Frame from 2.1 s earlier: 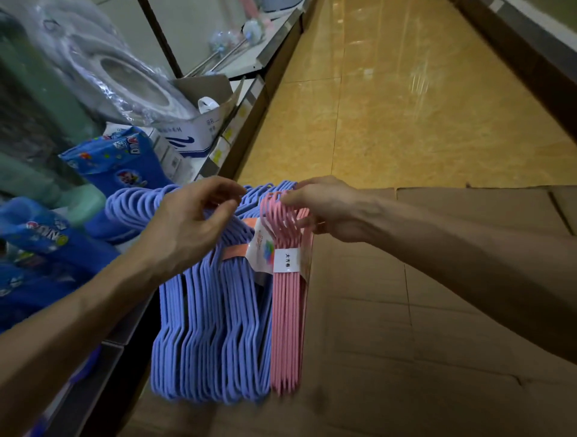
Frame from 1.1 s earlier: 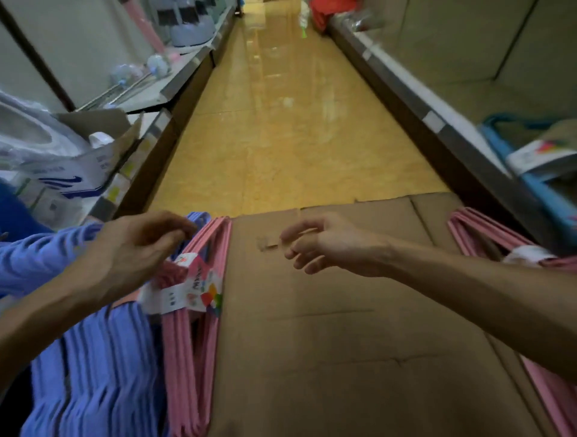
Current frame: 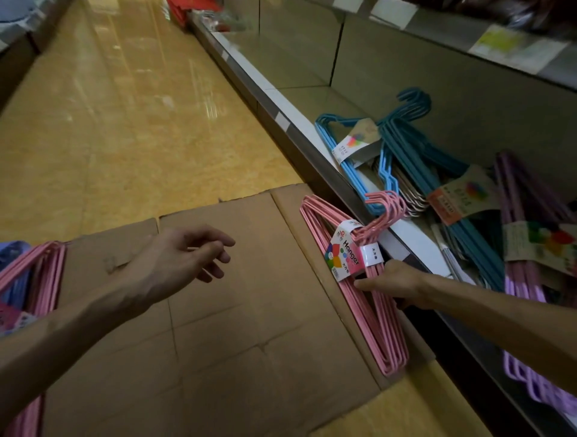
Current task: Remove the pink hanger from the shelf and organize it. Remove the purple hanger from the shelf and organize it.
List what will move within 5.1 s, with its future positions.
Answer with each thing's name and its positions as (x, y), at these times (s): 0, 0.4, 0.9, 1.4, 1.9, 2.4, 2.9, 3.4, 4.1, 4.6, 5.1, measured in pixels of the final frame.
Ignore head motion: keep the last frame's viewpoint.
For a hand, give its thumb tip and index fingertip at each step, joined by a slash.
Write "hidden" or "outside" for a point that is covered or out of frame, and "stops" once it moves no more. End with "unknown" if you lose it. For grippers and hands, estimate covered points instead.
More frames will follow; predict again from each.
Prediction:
pink hanger bundle: (359, 268) (357, 267) (308, 257) (171, 291) (6, 352) outside outside outside (1, 356) stops
left hand: (218, 240)/(234, 244) (234, 233)/(250, 236) (251, 220)/(244, 195) (192, 202)/(174, 153) (13, 237)/(6, 193) outside outside outside (127, 188)/(143, 184) (356, 145)/(371, 144) (479, 182)/(488, 182)
right hand: (356, 285)/(364, 282) (353, 282)/(358, 277) (302, 265)/(313, 263) (161, 302)/(176, 298) (22, 435)/outside outside outside/(1, 416) (21, 420)/(34, 409) (223, 299)/(223, 300) (405, 279)/(400, 282) outside

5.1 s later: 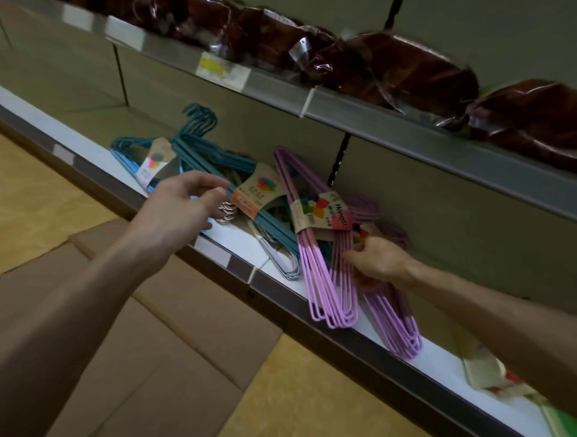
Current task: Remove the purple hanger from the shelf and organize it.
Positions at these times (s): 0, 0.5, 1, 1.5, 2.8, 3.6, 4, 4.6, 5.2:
purple hanger bundle: (323, 230) (320, 228) (324, 223) (205, 218) outside outside outside outside outside
left hand: (223, 186)/(232, 184) (248, 193)/(257, 189) (248, 195)/(259, 193) (95, 130)/(129, 153) unknown
right hand: (348, 252)/(353, 272) (322, 273)/(323, 279) (338, 260)/(338, 276) (254, 243)/(267, 279) outside outside outside outside outside

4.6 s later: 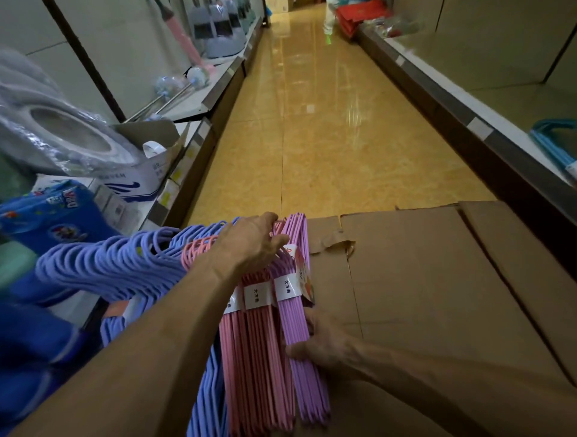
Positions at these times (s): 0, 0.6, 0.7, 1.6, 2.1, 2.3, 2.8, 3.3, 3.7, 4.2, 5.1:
purple hanger bundle: hidden hidden hidden hidden hidden hidden hidden hidden hidden outside (558, 236)
left hand: (289, 234)/(275, 215) (296, 224)/(284, 214) (305, 215)/(296, 207) outside outside outside outside outside outside outside (392, 70)/(408, 95)
right hand: (288, 353)/(282, 326) (299, 346)/(298, 329) (312, 346)/(308, 333) outside outside outside unknown

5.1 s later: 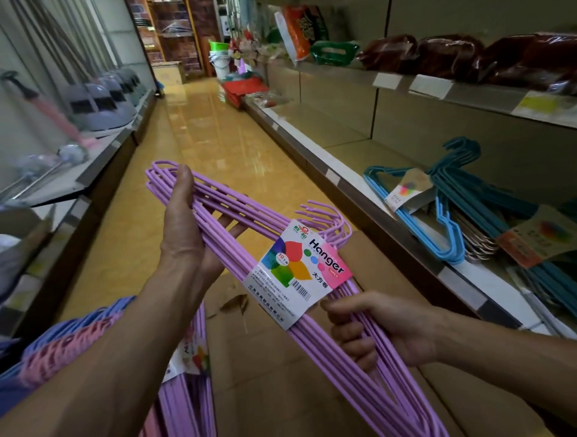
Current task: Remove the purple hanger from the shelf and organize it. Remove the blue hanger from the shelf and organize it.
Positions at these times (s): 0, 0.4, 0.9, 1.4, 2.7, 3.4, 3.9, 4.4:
purple hanger bundle: (298, 279) (298, 283) (305, 287) (267, 304) (219, 343) (205, 365) (205, 365) (217, 361)
left hand: (193, 169)/(216, 183) (181, 182)/(187, 193) (194, 200)/(192, 203) (285, 230)/(245, 185) (213, 271)/(204, 251) (188, 304)/(174, 281) (193, 289)/(182, 281) (262, 246)/(264, 241)
right hand: (325, 315)/(338, 323) (324, 308)/(336, 311) (313, 313)/(312, 305) (269, 331)/(277, 316) (211, 383)/(209, 369) (195, 407)/(197, 395) (209, 392)/(214, 383) (316, 356)/(318, 354)

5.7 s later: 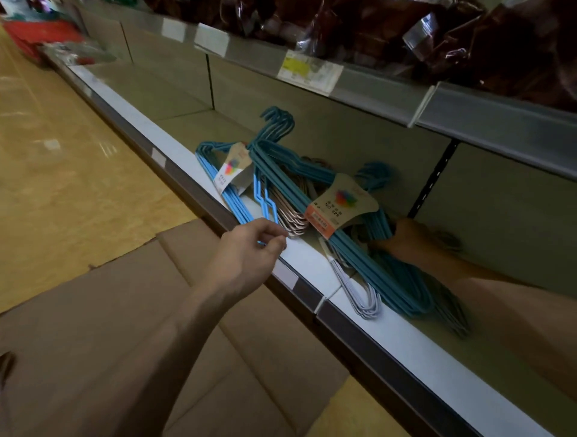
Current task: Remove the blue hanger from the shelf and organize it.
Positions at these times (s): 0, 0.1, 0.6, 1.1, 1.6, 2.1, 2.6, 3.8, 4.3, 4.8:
large blue hanger bundle: (341, 214) (341, 213) (342, 213) (350, 208) (272, 225) (64, 267) outside (5, 342) outside outside
left hand: (281, 234)/(289, 233) (289, 238)/(296, 238) (283, 238)/(289, 240) (242, 222)/(249, 224) (152, 183)/(161, 201) outside unknown
right hand: (360, 246)/(383, 238) (360, 246)/(383, 237) (367, 236)/(379, 228) (377, 224)/(396, 220) (311, 241)/(324, 240) (150, 277)/(177, 261) outside (0, 378)/(29, 372) outside outside

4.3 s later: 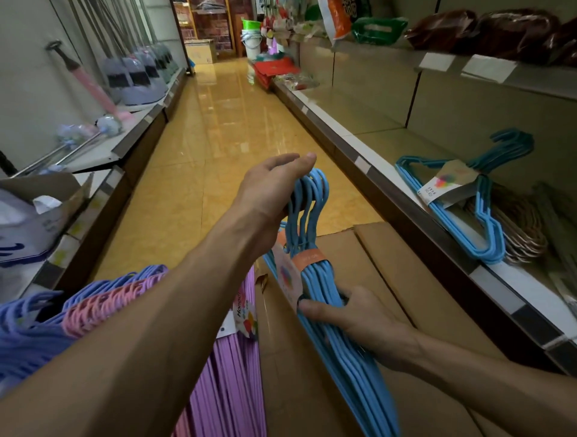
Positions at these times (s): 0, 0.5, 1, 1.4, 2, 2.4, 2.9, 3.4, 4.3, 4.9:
large blue hanger bundle: (314, 284) (289, 300) (259, 317) (253, 323) stops
small blue hanger bundle: (453, 192) (453, 192) (453, 192) (453, 192) (453, 192) (453, 192) (453, 192) (455, 193) (445, 185) (333, 207)
left hand: (316, 158)/(306, 161) (274, 187)/(272, 199) (244, 234)/(231, 224) (234, 242)/(218, 241) (248, 226)/(231, 229) (286, 204)/(279, 216) (351, 196)/(353, 209) (415, 192)/(420, 203) (391, 207)/(395, 213) (334, 171)/(332, 172)
right hand: (299, 306)/(310, 305) (282, 348)/(275, 330) (246, 354)/(247, 339) (241, 361)/(242, 349) (262, 367)/(273, 354) (323, 347)/(327, 344) (454, 263)/(456, 265) (489, 236)/(490, 252) (493, 231)/(499, 230) (423, 254)/(425, 251)

